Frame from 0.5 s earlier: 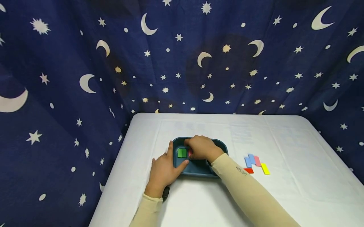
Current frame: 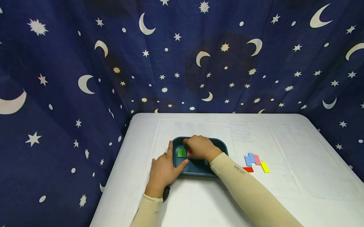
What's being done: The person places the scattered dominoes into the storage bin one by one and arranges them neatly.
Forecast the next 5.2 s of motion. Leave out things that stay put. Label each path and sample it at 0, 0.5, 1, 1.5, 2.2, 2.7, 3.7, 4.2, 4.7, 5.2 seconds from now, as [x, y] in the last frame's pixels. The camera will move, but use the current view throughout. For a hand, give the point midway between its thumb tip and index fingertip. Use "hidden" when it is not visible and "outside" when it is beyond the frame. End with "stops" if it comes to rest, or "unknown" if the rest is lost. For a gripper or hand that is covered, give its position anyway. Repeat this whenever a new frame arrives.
right hand: [193, 153] [192, 154] [192, 153] [194, 150] [209, 147] [226, 147] [251, 161] [251, 163] [253, 166] [253, 167]

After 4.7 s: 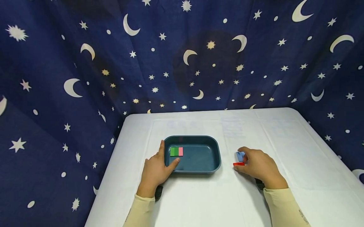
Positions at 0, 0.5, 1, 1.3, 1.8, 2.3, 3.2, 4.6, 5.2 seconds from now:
red domino: [239, 164] [239, 164] [239, 164] [239, 165] [238, 166] [237, 166] [236, 166] [233, 162] [224, 146]
right hand: [243, 160] [243, 162] [243, 161] [243, 161] [243, 162] [241, 162] [242, 163] [238, 158] [229, 144]

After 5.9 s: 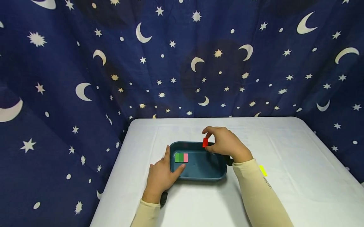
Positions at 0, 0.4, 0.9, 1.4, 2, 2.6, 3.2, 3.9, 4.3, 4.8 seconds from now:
red domino: [205, 143] [193, 144] [189, 151] [190, 156] stops
right hand: [210, 142] [198, 144] [194, 151] [194, 155] [195, 156] [194, 157] [194, 157] [193, 158] [197, 156] [211, 149]

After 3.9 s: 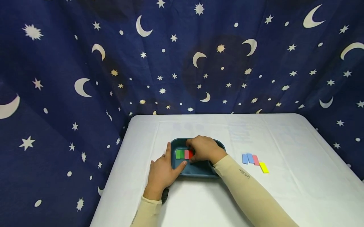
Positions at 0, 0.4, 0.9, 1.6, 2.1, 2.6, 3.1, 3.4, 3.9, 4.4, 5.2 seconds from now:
right hand: [194, 155] [198, 153] [213, 146] [244, 152] [250, 155] stops

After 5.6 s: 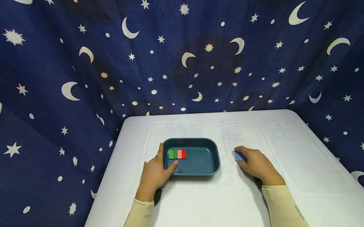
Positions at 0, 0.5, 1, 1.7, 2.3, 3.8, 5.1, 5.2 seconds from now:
light blue domino: [237, 156] [237, 156] [237, 156] [237, 155] [236, 154] [191, 133] [187, 152] [187, 152]
right hand: [242, 155] [243, 155] [243, 155] [242, 154] [241, 153] [196, 132] [192, 151] [192, 151]

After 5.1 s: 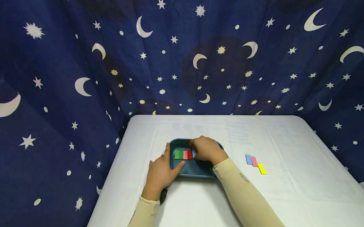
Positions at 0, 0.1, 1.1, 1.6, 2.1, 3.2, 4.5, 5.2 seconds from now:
right hand: [199, 152] [199, 153] [198, 154] [197, 155] [200, 150] [249, 146] [257, 155] [256, 158]

